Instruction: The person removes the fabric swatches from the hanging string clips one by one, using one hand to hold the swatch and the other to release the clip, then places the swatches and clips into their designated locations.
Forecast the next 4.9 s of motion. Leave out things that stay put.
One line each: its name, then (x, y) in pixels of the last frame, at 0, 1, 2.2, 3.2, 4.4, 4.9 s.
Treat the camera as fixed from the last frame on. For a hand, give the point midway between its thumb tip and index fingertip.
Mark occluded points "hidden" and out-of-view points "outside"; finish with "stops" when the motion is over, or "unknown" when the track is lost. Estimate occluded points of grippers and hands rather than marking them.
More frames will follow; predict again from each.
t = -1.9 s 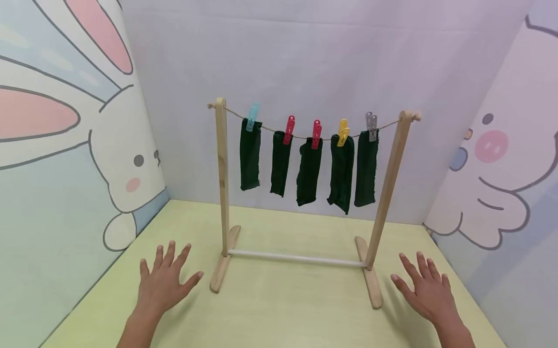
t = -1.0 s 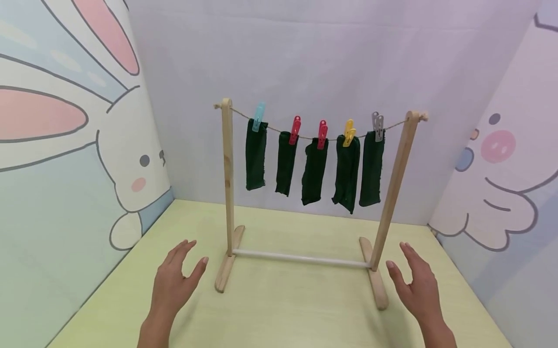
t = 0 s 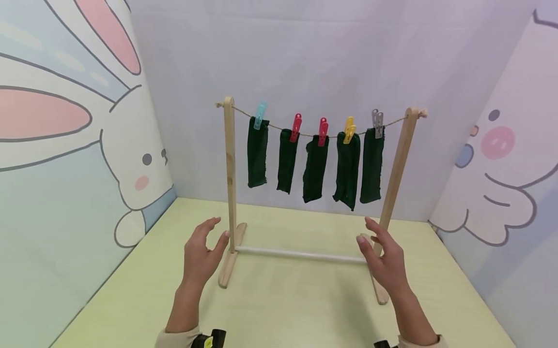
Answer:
left hand: (220, 229) (238, 200) (245, 175) (251, 168) (246, 177) (245, 180)
right hand: (367, 233) (328, 207) (304, 169) (287, 138) (261, 105) (263, 113)

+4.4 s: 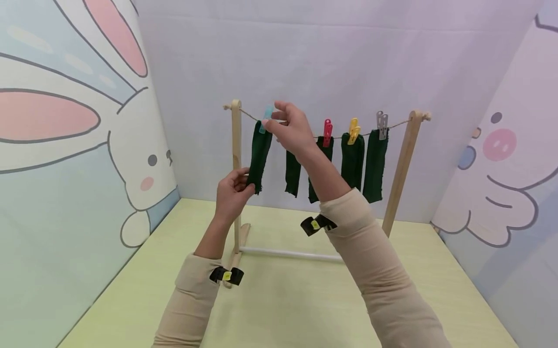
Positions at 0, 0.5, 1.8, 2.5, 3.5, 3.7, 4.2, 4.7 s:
dark green fabric swatch: (259, 157) (259, 159) (260, 162) (245, 215) (230, 229) (229, 230) (227, 234) (218, 238)
light blue clothespin: (266, 119) (266, 122) (270, 113) (303, 145) (326, 201) (328, 206) (330, 214) (335, 228)
left hand: (252, 178) (252, 181) (249, 187) (235, 208) (222, 224) (221, 226) (220, 230) (210, 233)
right hand: (268, 108) (270, 115) (280, 105) (314, 136) (338, 201) (339, 206) (340, 213) (343, 226)

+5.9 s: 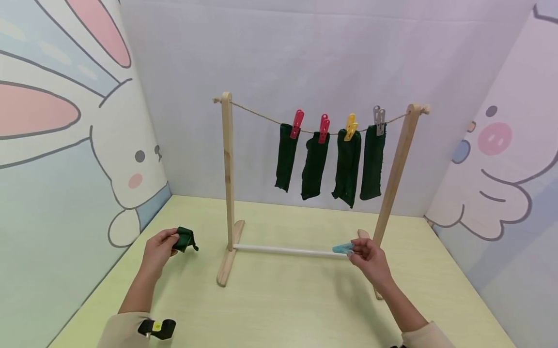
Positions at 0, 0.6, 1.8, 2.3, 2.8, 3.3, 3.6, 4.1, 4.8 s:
dark green fabric swatch: (185, 239) (186, 228) (177, 248) (175, 253) (171, 255) (162, 266) stops
light blue clothespin: (344, 248) (343, 263) (354, 262) (351, 264) (350, 266) stops
left hand: (174, 234) (172, 228) (153, 261) (147, 275) (144, 280) (141, 277) (150, 267) (171, 253) (191, 239)
right hand: (353, 253) (351, 269) (364, 270) (363, 272) (362, 275) (362, 270) (365, 262) (367, 250) (362, 234)

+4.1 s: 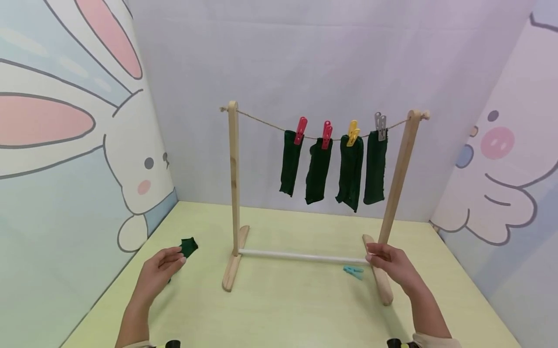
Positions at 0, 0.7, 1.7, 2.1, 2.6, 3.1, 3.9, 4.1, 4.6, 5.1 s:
left hand: (178, 256) (198, 242) (220, 230) (227, 223) (239, 216) (251, 208) (267, 193) (272, 189) (280, 184) (281, 189)
right hand: (371, 254) (366, 237) (348, 213) (342, 205) (334, 193) (329, 176) (321, 148) (318, 143) (310, 133) (304, 125)

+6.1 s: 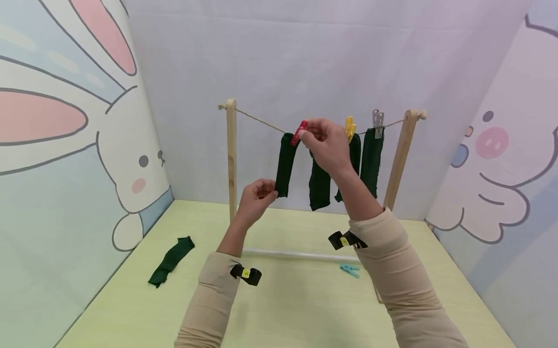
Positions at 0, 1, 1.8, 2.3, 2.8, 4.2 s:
dark green fabric swatch: (285, 165) (286, 165) (268, 219) (263, 225) (261, 228) (234, 238)
red clothespin: (299, 133) (303, 127) (322, 132) (335, 157) (343, 174) (351, 218)
left hand: (276, 191) (277, 192) (269, 209) (259, 221) (255, 227) (226, 239)
right hand: (302, 127) (310, 118) (334, 123) (345, 151) (353, 166) (360, 211)

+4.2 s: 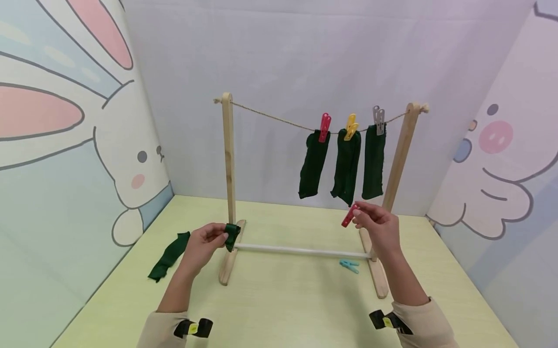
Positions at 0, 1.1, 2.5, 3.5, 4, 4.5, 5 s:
dark green fabric swatch: (232, 235) (208, 233) (203, 239) (195, 256) stops
red clothespin: (350, 215) (355, 246) (360, 266) (357, 274) stops
left hand: (225, 235) (197, 233) (188, 246) (174, 272) (170, 276) (176, 268) (195, 258)
right hand: (360, 208) (365, 245) (369, 267) (369, 282) (370, 282) (377, 272) (387, 254)

